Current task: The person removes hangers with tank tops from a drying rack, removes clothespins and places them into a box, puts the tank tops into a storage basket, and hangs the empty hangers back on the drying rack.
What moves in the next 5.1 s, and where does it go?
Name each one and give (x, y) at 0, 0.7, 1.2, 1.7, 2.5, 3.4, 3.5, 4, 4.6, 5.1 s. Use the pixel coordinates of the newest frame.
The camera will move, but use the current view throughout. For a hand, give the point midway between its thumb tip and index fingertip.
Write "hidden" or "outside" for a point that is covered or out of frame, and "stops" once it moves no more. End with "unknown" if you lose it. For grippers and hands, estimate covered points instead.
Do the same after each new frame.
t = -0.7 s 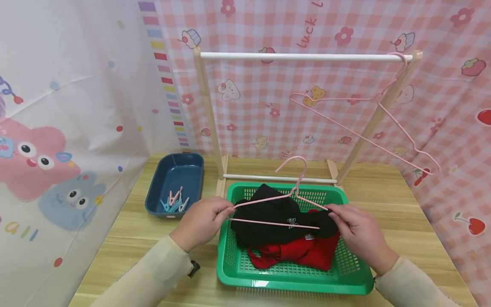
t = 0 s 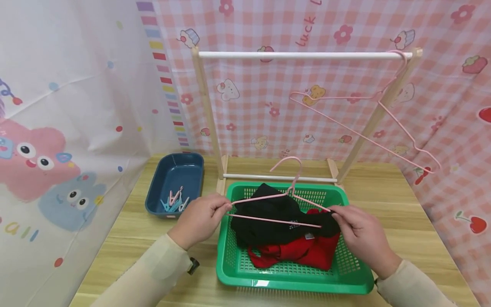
pink wire hanger: (290, 193) (283, 187) (264, 177) (259, 165) (277, 156) (298, 118) (299, 115) (303, 101) (311, 89) (312, 92)
left hand: (233, 206) (229, 201) (212, 192) (210, 185) (225, 174) (244, 147) (246, 144) (250, 131) (253, 121) (252, 120)
right hand: (325, 211) (330, 211) (337, 214) (335, 218) (321, 217) stops

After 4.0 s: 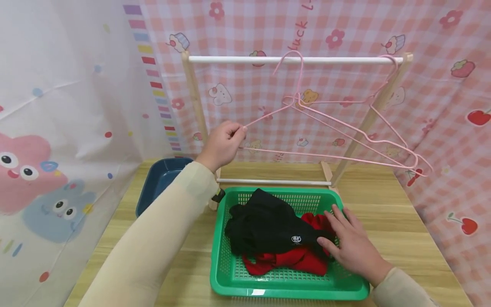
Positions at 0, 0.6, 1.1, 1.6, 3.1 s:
pink wire hanger: (296, 105) (304, 93) (305, 95) (301, 104) (300, 101)
left hand: (243, 136) (246, 126) (245, 125) (245, 132) unknown

